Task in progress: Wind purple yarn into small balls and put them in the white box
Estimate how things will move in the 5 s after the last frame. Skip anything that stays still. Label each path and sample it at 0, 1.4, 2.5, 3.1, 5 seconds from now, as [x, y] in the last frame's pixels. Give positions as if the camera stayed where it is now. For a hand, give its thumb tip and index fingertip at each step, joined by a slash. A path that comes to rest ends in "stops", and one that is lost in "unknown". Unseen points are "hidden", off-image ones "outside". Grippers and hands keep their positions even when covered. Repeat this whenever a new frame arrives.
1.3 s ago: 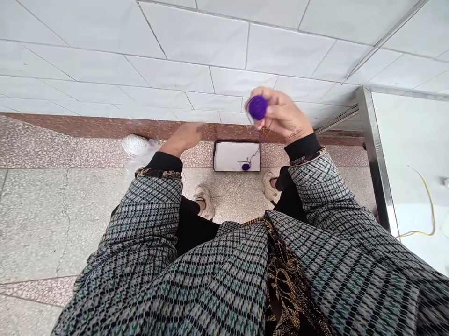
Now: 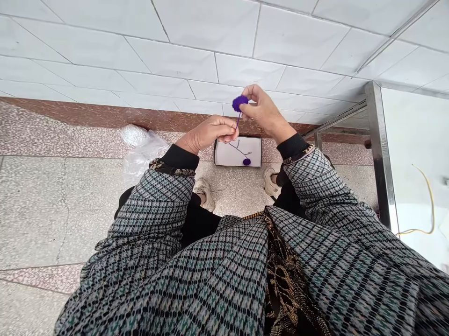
larger purple yarn ball: [240, 104] [246, 126] [242, 97] [282, 66] [254, 140]
left hand: [234, 135]/[232, 140] [234, 126]/[231, 138] [240, 135]/[233, 145] [236, 130]/[226, 138] [225, 121]/[222, 127]
right hand: [235, 101]/[246, 92] [246, 129]/[244, 123] [240, 103]/[245, 95] [273, 70]/[273, 68] [253, 147]/[252, 133]

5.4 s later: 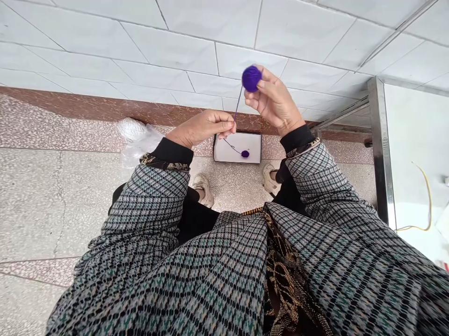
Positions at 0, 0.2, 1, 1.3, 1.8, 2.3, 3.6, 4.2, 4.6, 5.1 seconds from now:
larger purple yarn ball: [252, 78] [238, 116] [255, 88] [242, 87] [239, 100] [235, 119] [230, 115] [228, 128] [238, 104] [231, 137]
left hand: [236, 125]/[230, 132] [231, 125]/[227, 133] [224, 123]/[219, 128] [234, 141]/[228, 146] [217, 117]/[216, 123] [218, 120]/[216, 126] [216, 116]/[215, 123] [215, 114]/[211, 119] [230, 137]/[226, 142] [224, 125]/[216, 130]
right hand: [242, 84]/[248, 78] [236, 120]/[238, 109] [251, 94]/[249, 84] [240, 91]/[243, 84] [232, 107]/[234, 97] [232, 119]/[233, 108] [229, 123]/[228, 110] [232, 134]/[226, 119] [238, 109]/[235, 94] [232, 143]/[230, 136]

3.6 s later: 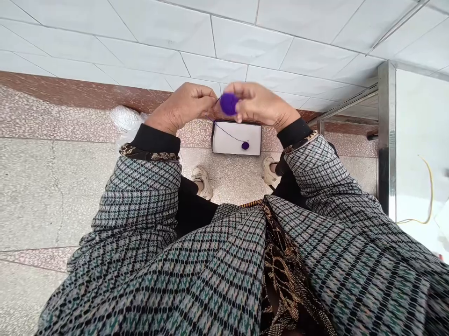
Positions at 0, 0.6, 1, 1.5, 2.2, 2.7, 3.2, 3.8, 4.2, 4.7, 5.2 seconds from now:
larger purple yarn ball: [229, 104] [226, 118] [237, 91] [230, 127] [231, 115] [229, 113] [228, 123] [231, 117] [237, 76] [253, 54] [239, 72]
left hand: [214, 105]/[213, 112] [213, 102]/[208, 108] [229, 127]/[224, 133] [222, 113]/[213, 119] [219, 108]/[216, 114] [216, 105]/[216, 112] [218, 105]/[215, 112] [219, 108]/[216, 113] [233, 132]/[227, 137] [227, 111]/[222, 117] [218, 108]/[214, 114]
right hand: [228, 112]/[227, 97] [230, 124]/[224, 108] [237, 97]/[234, 80] [231, 134]/[228, 127] [228, 118]/[228, 108] [233, 120]/[228, 103] [234, 130]/[230, 115] [234, 123]/[228, 108] [232, 86]/[238, 64] [243, 62]/[247, 49] [233, 80]/[237, 60]

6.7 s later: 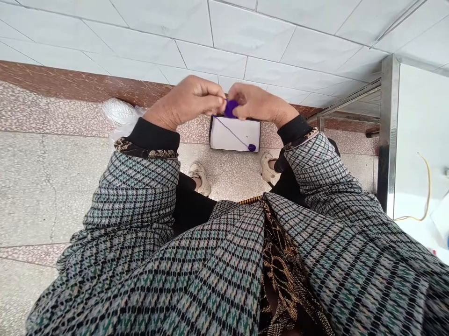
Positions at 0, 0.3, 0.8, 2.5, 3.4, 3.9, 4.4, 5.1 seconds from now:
larger purple yarn ball: [232, 108] [242, 62] [237, 109] [249, 106] [265, 54] [236, 120] [236, 128] [235, 109]
left hand: [224, 109]/[222, 114] [222, 100]/[216, 106] [217, 99]/[216, 106] unknown
right hand: [230, 114]/[231, 102] [239, 69]/[240, 50] [237, 118]/[235, 100] [246, 107]/[245, 93] [264, 59]/[262, 49] [234, 129]/[235, 112] [233, 136]/[235, 121] [228, 118]/[235, 102]

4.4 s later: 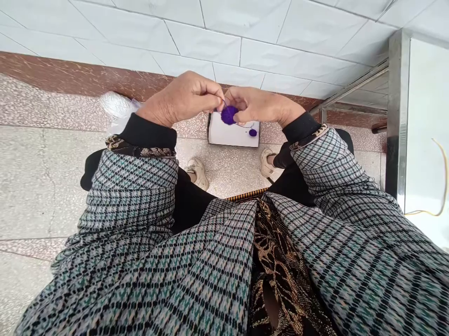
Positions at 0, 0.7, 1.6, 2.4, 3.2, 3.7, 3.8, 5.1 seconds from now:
larger purple yarn ball: [229, 115] [229, 96] [228, 110] [258, 48] outside [226, 51] [225, 52] outside
left hand: [219, 105]/[220, 113] [231, 121]/[224, 127] [223, 105]/[219, 111] [222, 101]/[214, 107] [217, 87]/[216, 91] [232, 82]/[232, 65] [233, 78]/[232, 71] [206, 89]/[206, 94]
right hand: [227, 124]/[228, 108] [222, 105]/[229, 88] [224, 114]/[227, 98] [254, 66]/[251, 56] outside [222, 58]/[224, 45] [222, 57]/[225, 46] outside

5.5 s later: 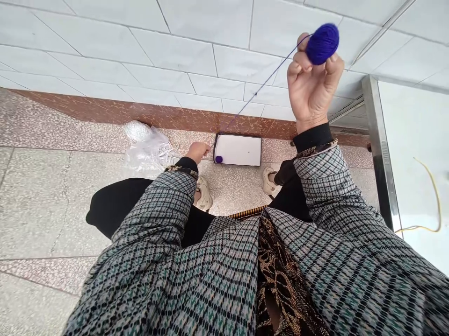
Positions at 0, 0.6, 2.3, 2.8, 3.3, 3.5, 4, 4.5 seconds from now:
larger purple yarn ball: [323, 44] [254, 76] [246, 143] [253, 161] [250, 142] [248, 132] [253, 85] [245, 87]
left hand: [216, 144]/[214, 146] [224, 86]/[235, 84] [177, 146]/[182, 147] [186, 166]/[194, 165] [200, 159]/[203, 154] [211, 130]/[215, 129] [244, 91]/[244, 102] [244, 89]/[244, 89]
right hand: [320, 46]/[316, 41] [252, 69]/[248, 70] [239, 133]/[241, 135] [247, 155]/[250, 155] unknown

